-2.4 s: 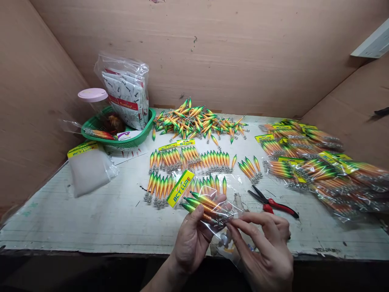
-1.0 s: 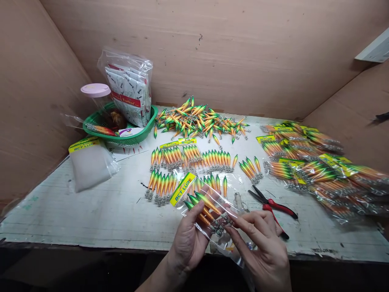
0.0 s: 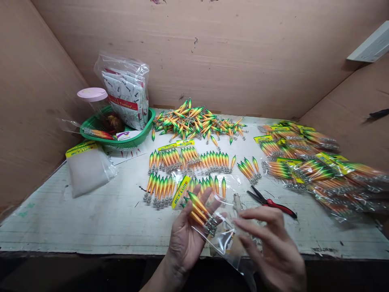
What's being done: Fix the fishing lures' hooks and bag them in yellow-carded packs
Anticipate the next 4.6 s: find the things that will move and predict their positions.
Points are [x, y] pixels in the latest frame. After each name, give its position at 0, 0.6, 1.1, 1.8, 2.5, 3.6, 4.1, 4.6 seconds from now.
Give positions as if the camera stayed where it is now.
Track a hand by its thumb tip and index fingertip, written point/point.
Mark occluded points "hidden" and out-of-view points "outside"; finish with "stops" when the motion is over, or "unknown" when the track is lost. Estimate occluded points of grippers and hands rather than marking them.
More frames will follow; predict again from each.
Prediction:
clear lure bag with yellow header: [204, 216] [194, 210] [201, 212] [200, 211] [193, 209] [194, 210] [200, 212] [198, 211]
green and orange lure: [201, 207] [190, 200] [198, 200] hidden hidden hidden hidden hidden
green and orange lure: [224, 189] [227, 192] [225, 231] [210, 203] [194, 199] [196, 199] hidden hidden
green and orange lure: [217, 187] [217, 187] [217, 187] [217, 187] [221, 188] [254, 194] [214, 205] [213, 203]
left hand: [190, 198]/[194, 184] [186, 194]/[186, 183] [197, 195]/[197, 184] [199, 198]/[200, 188] [187, 196]/[189, 185] [191, 198]/[192, 186] [197, 199]/[199, 187] [197, 200]/[197, 186]
right hand: [246, 223]/[238, 217] [233, 206]/[231, 208] [237, 267]/[236, 265] [232, 228]/[225, 231] [225, 202]/[220, 197] [270, 229]/[263, 217] [239, 233]/[227, 220] [241, 230]/[230, 208]

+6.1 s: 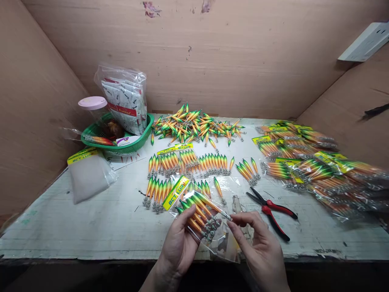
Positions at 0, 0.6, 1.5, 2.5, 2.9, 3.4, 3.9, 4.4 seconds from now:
clear lure bag with yellow header: [198, 215] [201, 218] [203, 219] [206, 157] stops
clear lure bag with yellow header: hidden hidden hidden hidden [79, 174] [183, 182] [184, 184] [167, 189]
left hand: [196, 205]/[201, 195] [200, 206]/[206, 197] [207, 210]/[213, 204] [96, 173]/[76, 182] [76, 179]/[62, 181] [192, 203]/[184, 194] [185, 197]/[179, 187] [169, 189]/[163, 184]
right hand: [231, 225]/[231, 221] [232, 223]/[230, 220] [233, 237]/[225, 229] [210, 155]/[210, 158] [233, 173]/[230, 166] [206, 206]/[202, 205] [198, 212]/[203, 221] [228, 205]/[221, 203]

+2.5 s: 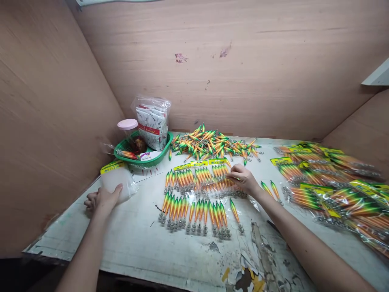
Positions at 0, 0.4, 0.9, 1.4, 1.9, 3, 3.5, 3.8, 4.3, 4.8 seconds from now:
clear lure bag with yellow header: hidden [110, 184] [200, 201] [201, 204] [184, 206] [199, 215] [202, 219] [203, 218] [199, 221] [176, 213]
green and orange lure: [235, 213] [235, 213] [235, 213] [235, 213] [236, 212] [207, 216] [210, 218] [213, 216] [197, 220] [176, 213]
left hand: [123, 185]/[107, 192] [107, 188]/[97, 190] [210, 225]/[201, 215] [203, 218]/[195, 206] [186, 207]/[180, 201] [198, 205]/[205, 199] [197, 206]/[214, 201] [202, 209]/[218, 204] [203, 214]/[214, 202] [173, 204]/[175, 190]
right hand: [226, 175]/[225, 178] [252, 197]/[247, 189] [224, 231]/[219, 229] [215, 236]/[220, 247] [246, 232]/[238, 229] [228, 240]/[213, 226] [241, 235]/[232, 229] [245, 242]/[233, 235] [222, 241]/[216, 223] [234, 226]/[228, 219]

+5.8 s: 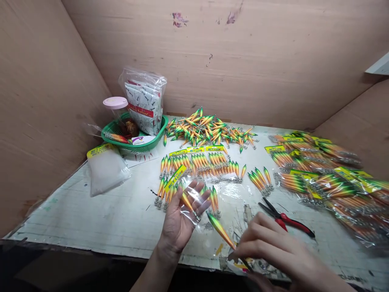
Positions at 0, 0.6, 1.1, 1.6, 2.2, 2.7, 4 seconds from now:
clear lure bag with yellow header: [190, 200] [192, 203] [185, 203] [192, 202] [198, 206] [185, 205] [182, 204]
green and orange lure: [187, 203] [192, 205] [182, 204] [190, 206] [196, 211] hidden hidden
green and orange lure: [212, 199] [195, 199] [185, 200] [194, 202] [199, 206] hidden hidden
green and orange lure: [216, 200] [216, 200] [216, 197] [227, 232] [205, 201] [188, 199] hidden
green and orange lure: [212, 200] [212, 200] [212, 200] hidden hidden [212, 198] [186, 195]
left hand: [183, 187]/[195, 182] [187, 190]/[198, 183] [179, 188]/[185, 179] [188, 189]/[193, 180] [194, 194]/[200, 185] [181, 190]/[185, 181] [179, 191]/[183, 182]

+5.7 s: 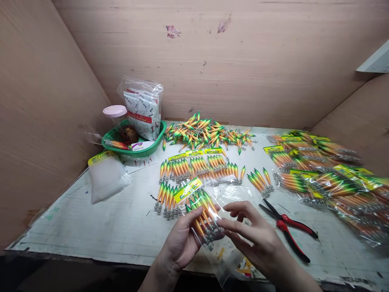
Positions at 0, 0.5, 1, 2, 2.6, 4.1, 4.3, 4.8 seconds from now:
clear lure bag with yellow header: [202, 215] [209, 170] [211, 165] stops
clear lure bag with yellow header: hidden hidden [104, 173] [151, 191] [166, 196] [172, 210] [170, 208] [153, 206]
green and orange lure: hidden [200, 203] [200, 203] [200, 199] [195, 209] [175, 213] [167, 209] [152, 205]
left hand: [204, 207]/[214, 205] [157, 182]/[162, 178] [101, 175]/[92, 180] [156, 195]/[157, 190] [178, 200]/[182, 197] [175, 200]/[186, 199] [173, 201]/[179, 192] [155, 196]/[159, 185]
right hand: [232, 227]/[218, 224] [227, 172]/[224, 169] [221, 163]/[218, 161] [204, 215]/[198, 212] [211, 232]/[199, 231] [196, 221]/[179, 214] [198, 218]/[183, 211] [202, 215]/[197, 214]

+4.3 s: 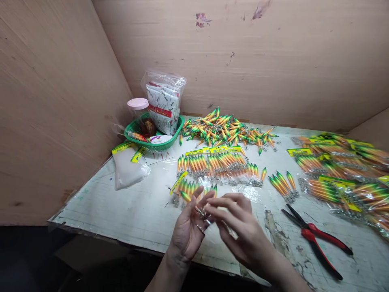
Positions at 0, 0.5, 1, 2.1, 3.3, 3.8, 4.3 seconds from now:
clear lure bag with yellow header: [193, 203] [173, 199] [197, 193] [201, 202] [186, 205] [203, 208] [204, 207]
green and orange lure: [193, 204] [173, 197] [193, 199] [198, 201] [180, 205] [200, 213] [202, 211]
green and orange lure: hidden [216, 195] [210, 204] [205, 198] [187, 203] [205, 210] [207, 206]
green and orange lure: [210, 199] [210, 199] hidden hidden [244, 215] [210, 207] [213, 205]
left hand: [194, 196]/[200, 188] [177, 189]/[179, 179] [192, 189]/[206, 185] [202, 199]/[212, 189] [180, 192]/[187, 183] [196, 193]/[210, 190] [200, 196]/[213, 192]
right hand: [224, 216]/[208, 207] [221, 213]/[216, 212] [233, 229]/[217, 224] [233, 215]/[227, 217] [264, 244]/[257, 231] [228, 228]/[221, 221] [231, 228]/[223, 220]

